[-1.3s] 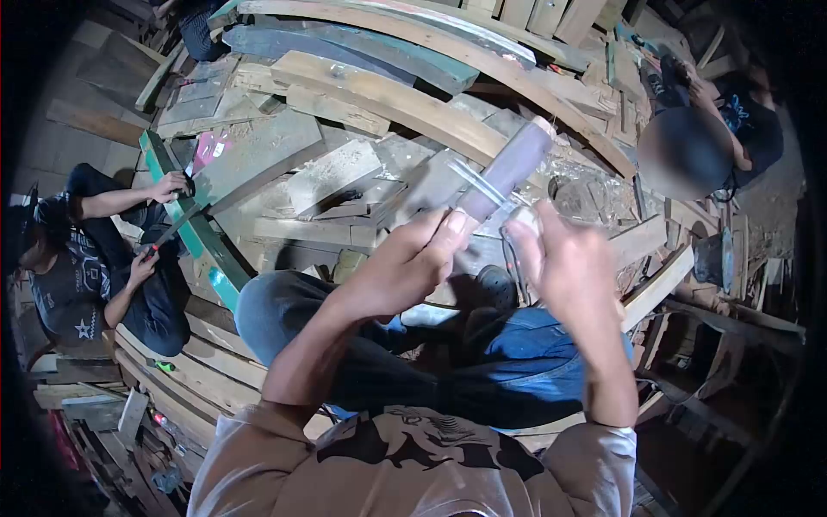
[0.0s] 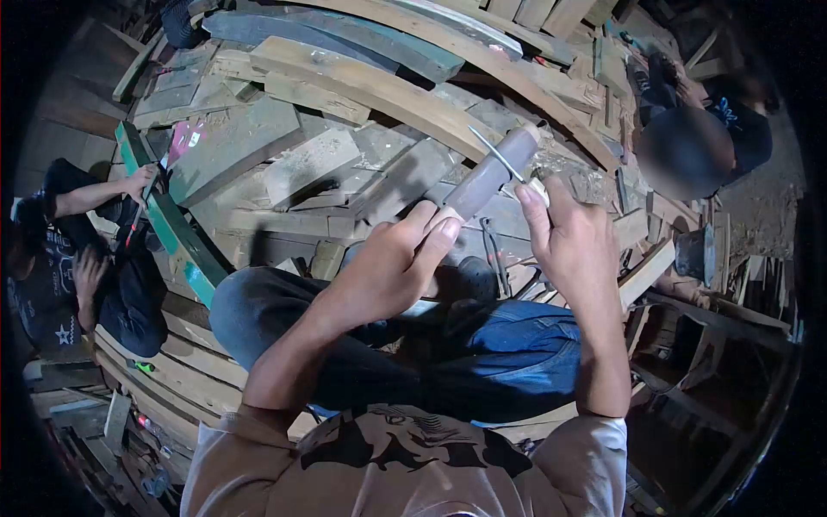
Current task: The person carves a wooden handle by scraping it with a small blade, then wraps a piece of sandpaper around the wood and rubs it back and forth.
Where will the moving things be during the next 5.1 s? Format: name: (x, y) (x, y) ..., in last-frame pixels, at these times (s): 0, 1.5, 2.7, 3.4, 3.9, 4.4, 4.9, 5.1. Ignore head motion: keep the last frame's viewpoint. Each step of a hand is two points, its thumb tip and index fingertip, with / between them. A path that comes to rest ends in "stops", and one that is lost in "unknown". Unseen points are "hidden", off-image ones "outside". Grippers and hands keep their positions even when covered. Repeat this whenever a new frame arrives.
wooden stick wrapped in purple sandpaper: (470, 194) (459, 184) (445, 176) (446, 181) stops
narrow chisel with wooden handle: (539, 195) (526, 209) (545, 203) (534, 206) (531, 209) (543, 205) stops
left hand: (452, 229)/(441, 234) (453, 235)/(430, 217) (438, 229)/(411, 200) (432, 240)/(403, 204) (432, 239)/(408, 200) (435, 241)/(414, 212) (445, 228)/(428, 204) (437, 223)/(423, 178)

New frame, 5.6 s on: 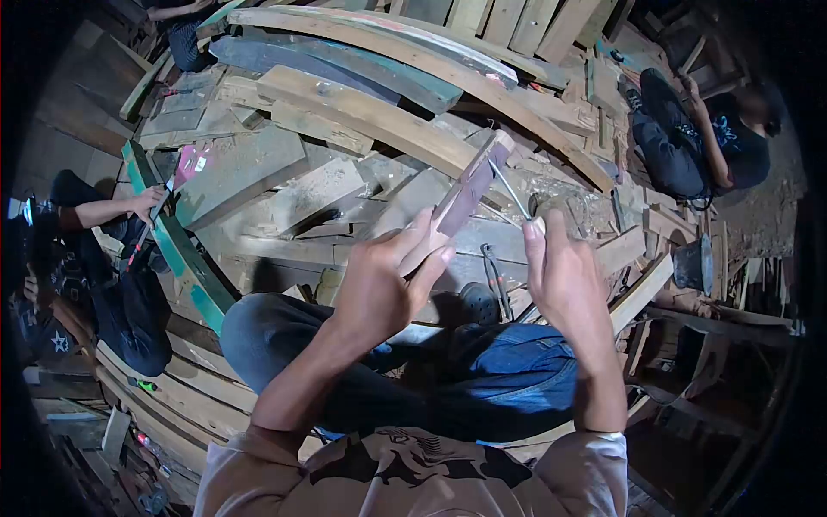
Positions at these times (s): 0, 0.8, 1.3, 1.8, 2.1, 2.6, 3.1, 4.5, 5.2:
narrow chisel with wooden handle: (539, 233) (511, 244) (513, 240) (516, 239) (512, 237) (519, 237) (518, 235) (520, 231) (512, 235)
left hand: (444, 252)/(428, 206) (452, 255)/(433, 218) (442, 245)/(426, 206) (444, 248)/(430, 213) (442, 248)/(422, 208) (451, 260)/(432, 221) (456, 264)/(438, 221) (447, 258)/(427, 227) (445, 253)/(427, 216)
right hand: (528, 226)/(548, 227) (501, 237)/(517, 230) (498, 242)/(515, 234) (503, 235)/(519, 224) (503, 237)/(517, 224) (511, 231)/(525, 217) (509, 233)/(525, 225) (511, 229)/(526, 220) (505, 232)/(511, 224)

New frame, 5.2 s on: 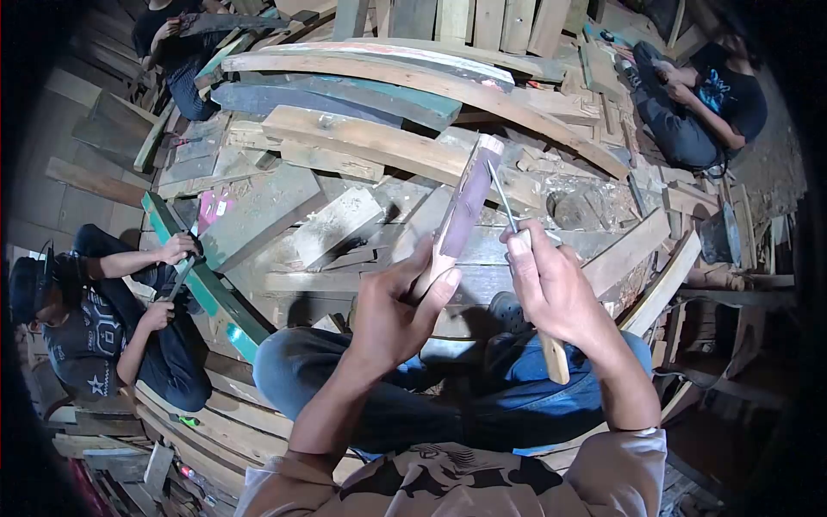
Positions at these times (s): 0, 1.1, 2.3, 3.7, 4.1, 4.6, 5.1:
narrow chisel with wooden handle: (518, 246) (537, 258) (541, 244) (532, 242) (530, 246) (526, 247) (523, 249)
left hand: (453, 274)/(433, 239) (447, 284)/(428, 222) (446, 283)/(429, 221) (445, 290)/(430, 231) (456, 295)/(446, 241) (452, 297)/(446, 257) (445, 296)/(434, 241)
right hand: (510, 244)/(517, 234) (551, 238)/(513, 268) (543, 239)/(526, 260) (529, 239)/(519, 255) (535, 233)/(516, 264) (532, 236)/(513, 264) (529, 235)/(512, 266)

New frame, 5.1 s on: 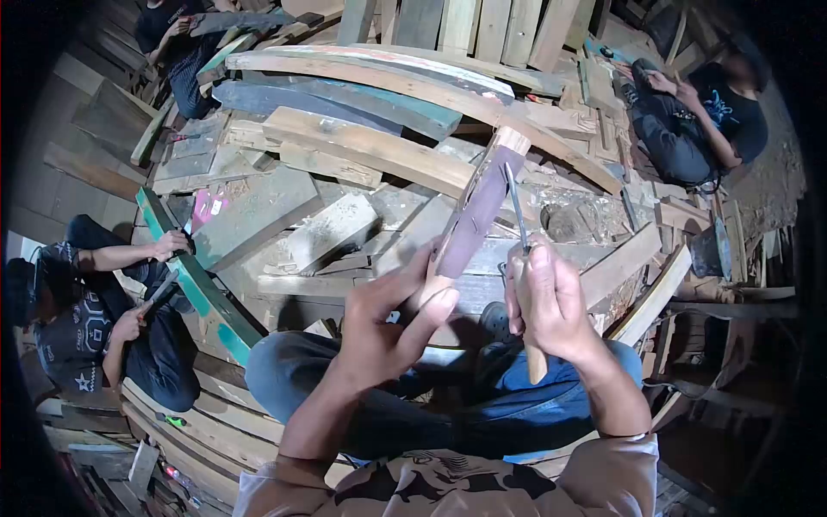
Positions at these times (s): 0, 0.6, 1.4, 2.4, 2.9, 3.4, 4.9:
wooden stick wrapped in purple sandpaper: (465, 233) (484, 250) (465, 239) (465, 236) (457, 234) (444, 233) (474, 217)
narrow chisel with wooden handle: (526, 258) (540, 255) (531, 259) (534, 273) (528, 273) (497, 273) (522, 242)
left hand: (448, 302)/(439, 247) (462, 314)/(452, 262) (446, 308)/(436, 246) (450, 302)/(440, 240) (445, 299)/(432, 241) (435, 289)/(415, 239) (484, 257)/(469, 205)
right hand: (533, 244)/(514, 275) (545, 232)/(527, 268) (533, 245)/(515, 274) (552, 237)/(512, 290) (544, 234)/(515, 298) (498, 266)/(500, 285) (516, 280)/(525, 223)

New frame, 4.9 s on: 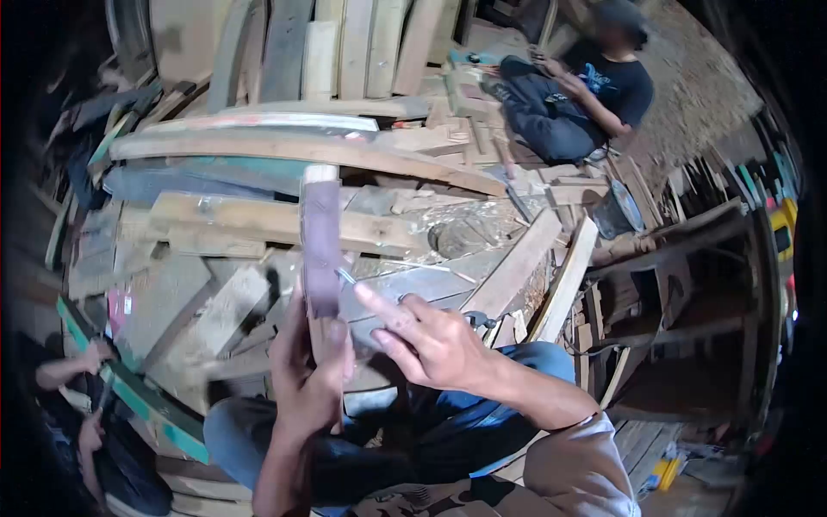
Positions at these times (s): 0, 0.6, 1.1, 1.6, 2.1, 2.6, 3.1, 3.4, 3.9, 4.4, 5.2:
wooden stick wrapped in purple sandpaper: (322, 287) (316, 293) (316, 282) (306, 284) (306, 289) (314, 290) (317, 290) (317, 293) (321, 293) (305, 291) (310, 293)
narrow chisel with wooden handle: (371, 299) (361, 292) (350, 297) (353, 292) (366, 295) (360, 297) (361, 301) (354, 293) (354, 294) (349, 301) (345, 299)
left hand: (338, 324)/(318, 275) (316, 323)/(303, 268) (319, 313)/(306, 270) (308, 313)/(295, 267) (298, 313)/(294, 266) (309, 316)/(304, 267) (311, 313)/(306, 267) (312, 315)/(304, 268) (303, 314)/(299, 268) (292, 307)/(290, 266) (301, 314)/(297, 266)
right hand: (381, 332)/(362, 285) (364, 324)/(338, 277) (354, 320)/(329, 270) (361, 321)/(338, 272) (363, 315)/(339, 264) (363, 318)/(335, 269) (361, 319)/(335, 269) (360, 323)/(333, 269) (361, 329)/(335, 272) (360, 336)/(332, 284) (356, 335)/(332, 278)

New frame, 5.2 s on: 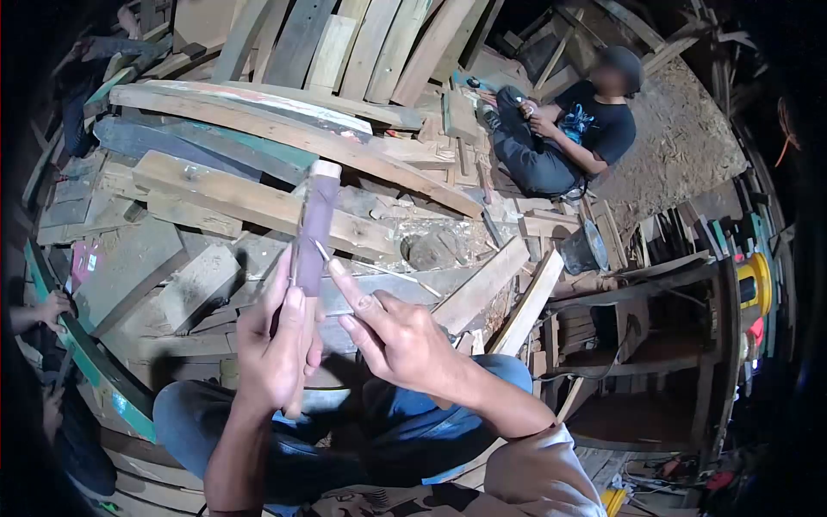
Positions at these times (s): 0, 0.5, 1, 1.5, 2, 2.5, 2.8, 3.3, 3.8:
wooden stick wrapped in purple sandpaper: (308, 271) (314, 276) (319, 281) (314, 281) (313, 280) (284, 270) (279, 264) (286, 266) (286, 261)
narrow chisel with wooden handle: (344, 282) (349, 279) (352, 276) (347, 278) (347, 279) (338, 292) (324, 302) (326, 338) (326, 348)
right hand: (347, 320)/(336, 258) (347, 321)/(337, 259) (350, 315)/(341, 252) (348, 316)/(337, 253) (347, 318)/(334, 256) (344, 325)/(331, 264) (333, 346)/(312, 288) (320, 344)/(300, 289) (318, 352)/(309, 292)

